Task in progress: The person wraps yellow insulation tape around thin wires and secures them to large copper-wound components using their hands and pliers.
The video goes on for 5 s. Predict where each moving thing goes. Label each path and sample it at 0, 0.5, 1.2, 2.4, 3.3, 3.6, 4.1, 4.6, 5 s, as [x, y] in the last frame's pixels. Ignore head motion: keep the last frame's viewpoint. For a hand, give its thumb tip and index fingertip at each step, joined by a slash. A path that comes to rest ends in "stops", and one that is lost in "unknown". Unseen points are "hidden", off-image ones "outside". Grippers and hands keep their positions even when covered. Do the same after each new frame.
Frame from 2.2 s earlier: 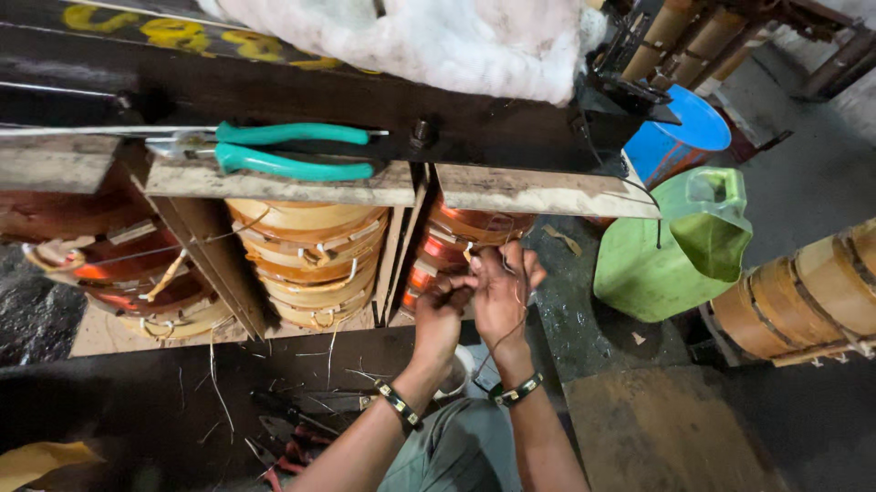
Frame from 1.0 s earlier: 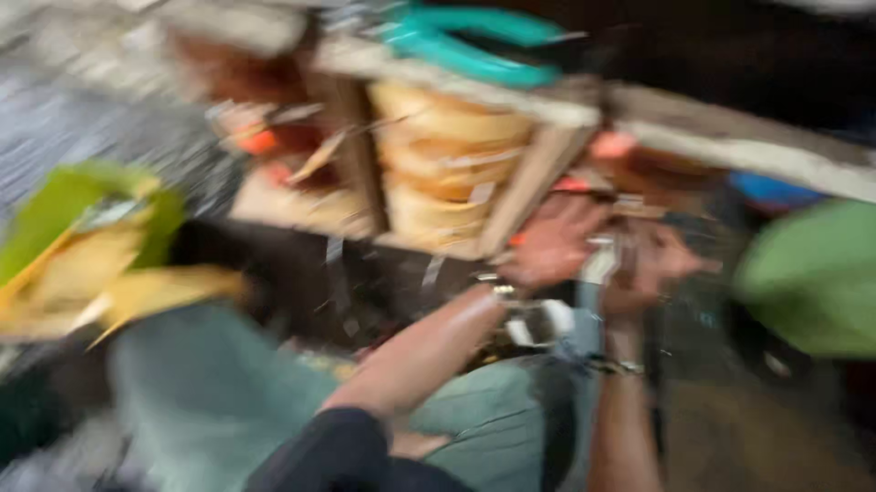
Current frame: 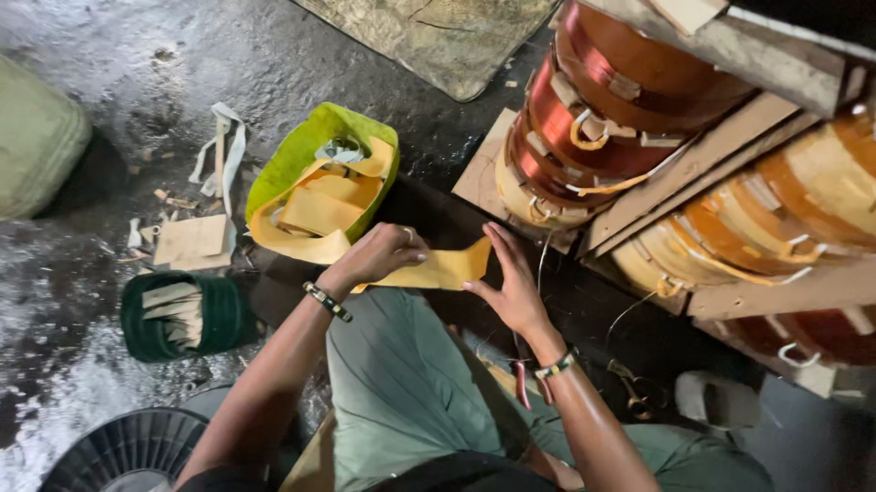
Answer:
long yellow insulation paper strip: [335, 250] [326, 237] [356, 224] stops
short folded yellow insulation paper piece: hidden hidden [565, 377] outside outside outside outside outside outside
left hand: [424, 259]/[425, 252] [401, 271]/[402, 257] [506, 298]/[527, 246] [676, 459]/[698, 471] [702, 491]/[712, 480] outside outside outside [597, 475]/[604, 478]
right hand: [470, 285]/[487, 234] [510, 268]/[510, 266] [611, 363]/[598, 355] outside outside outside outside outside outside

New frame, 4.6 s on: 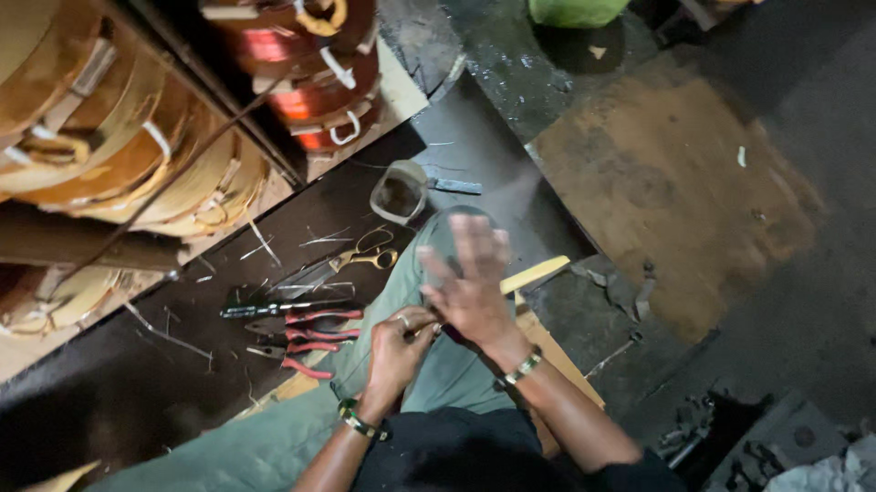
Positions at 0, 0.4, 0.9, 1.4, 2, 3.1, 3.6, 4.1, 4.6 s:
short folded yellow insulation paper piece: [509, 283] [426, 324] [392, 325] [303, 374] [368, 354] [323, 342] [299, 325] [320, 279] [340, 270]
left hand: [434, 326]/[440, 315] [372, 365]/[378, 358] [354, 340]/[351, 311] [396, 335]/[391, 334] [378, 285]/[397, 296] [309, 282]/[328, 253] [305, 284]/[297, 277] [311, 231]/[316, 224] [335, 212]/[340, 197]
right hand: [432, 280]/[445, 237] [437, 250]/[450, 203] [466, 294]/[463, 287] [436, 322]/[420, 310] [492, 272]/[482, 258] [391, 211]/[409, 190] [384, 219]/[386, 197] [369, 227]/[363, 207] [384, 208]/[363, 186]

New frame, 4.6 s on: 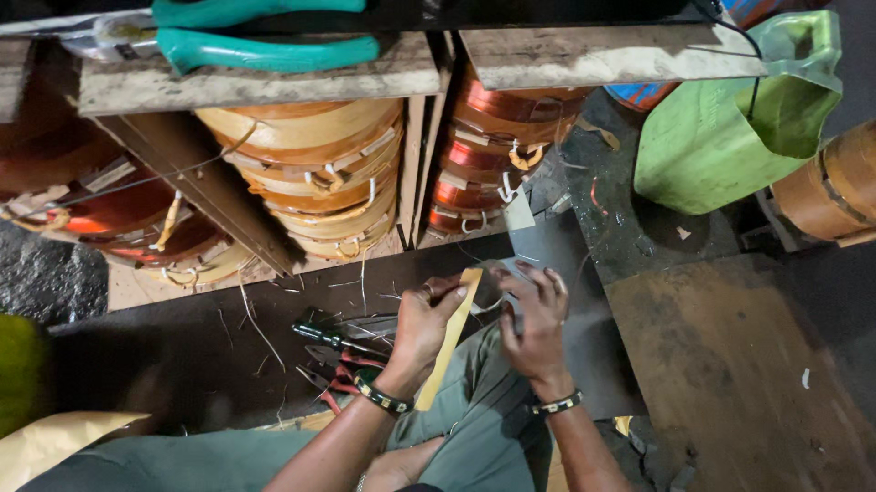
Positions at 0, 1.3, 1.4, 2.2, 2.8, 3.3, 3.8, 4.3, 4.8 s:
short folded yellow insulation paper piece: [449, 339] [504, 194] [505, 196] [504, 205] [506, 205] [505, 209] [504, 205] [490, 175] [465, 174]
left hand: [466, 291]/[471, 280] [493, 206]/[493, 186] [494, 206]/[493, 186] [491, 204]/[483, 207] [487, 220]/[495, 200] [484, 216]/[496, 193] [493, 225]/[501, 198] [495, 205]/[496, 203] [489, 206]/[487, 189]
right hand: [508, 303]/[502, 281] [514, 208]/[512, 206] [515, 209]/[513, 207] [513, 207]/[512, 203] [511, 212]/[513, 206] [519, 228]/[509, 222] [496, 215]/[497, 215] [500, 202]/[506, 191] [501, 198]/[509, 192]

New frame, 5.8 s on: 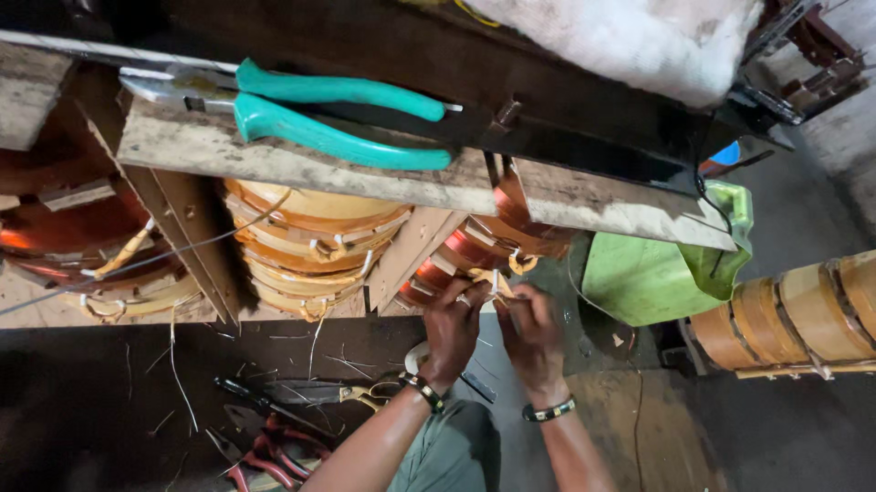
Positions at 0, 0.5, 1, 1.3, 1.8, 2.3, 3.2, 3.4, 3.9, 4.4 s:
short folded yellow insulation paper piece: [493, 282] [500, 310] [487, 304] [479, 338] [448, 296] [462, 276] [503, 304] [505, 308] [484, 301] [463, 274]
right hand: [496, 308]/[506, 300] [510, 335]/[511, 319] [478, 320]/[481, 315] [492, 326]/[498, 315] [502, 298]/[497, 293] [493, 298]/[493, 288] [505, 315]/[513, 301] [525, 330]/[520, 318] [477, 321]/[478, 311] [488, 291]/[500, 283]

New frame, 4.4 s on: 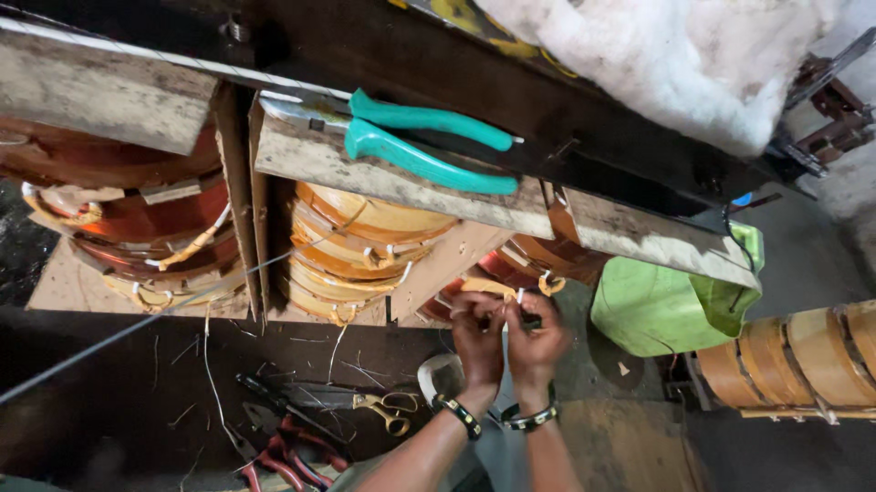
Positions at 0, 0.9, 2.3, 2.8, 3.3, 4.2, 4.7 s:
short folded yellow insulation paper piece: [487, 287] [518, 308] hidden hidden hidden [486, 276] [505, 297]
left hand: [505, 308]/[496, 302] [514, 309]/[515, 301] outside outside outside [480, 278]/[482, 278] [509, 308]/[510, 314]

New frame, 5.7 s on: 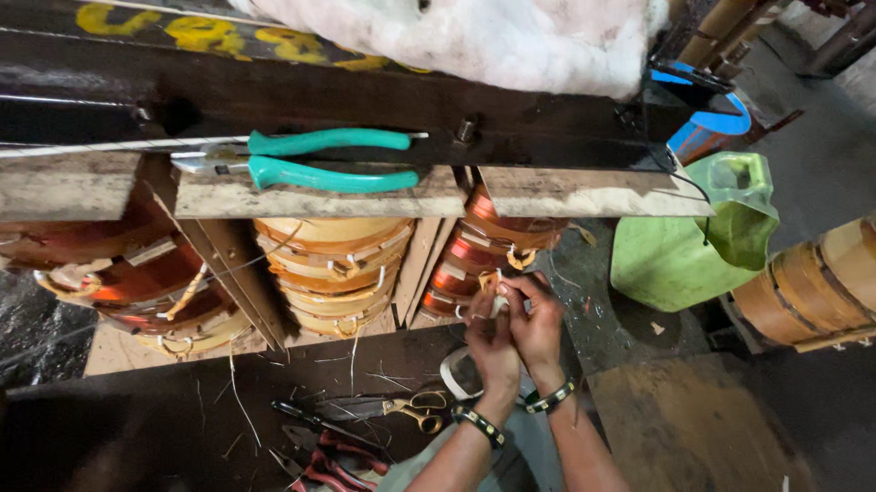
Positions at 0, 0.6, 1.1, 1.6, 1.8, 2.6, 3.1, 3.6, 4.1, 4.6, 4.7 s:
short folded yellow insulation paper piece: [489, 282] [492, 281] [494, 297] [500, 280] [506, 279] [509, 277] [494, 286] [477, 282] [475, 278] [483, 277] [484, 278]
left hand: [501, 311]/[493, 286] [490, 290]/[489, 288] [502, 303]/[488, 280] [492, 282]/[491, 279] [488, 280]/[486, 274] [490, 281]/[491, 272] [492, 289]/[486, 279] [476, 291]/[480, 287] [482, 289]/[472, 287] [477, 325]/[474, 290] [480, 326]/[479, 286]
right hand: [505, 289]/[507, 282] [505, 294]/[507, 271] [506, 305]/[503, 273] [502, 289]/[512, 269] [508, 291]/[523, 271] [507, 283]/[509, 269] [502, 293]/[513, 293] [472, 296]/[480, 292] [485, 281]/[494, 274] stops

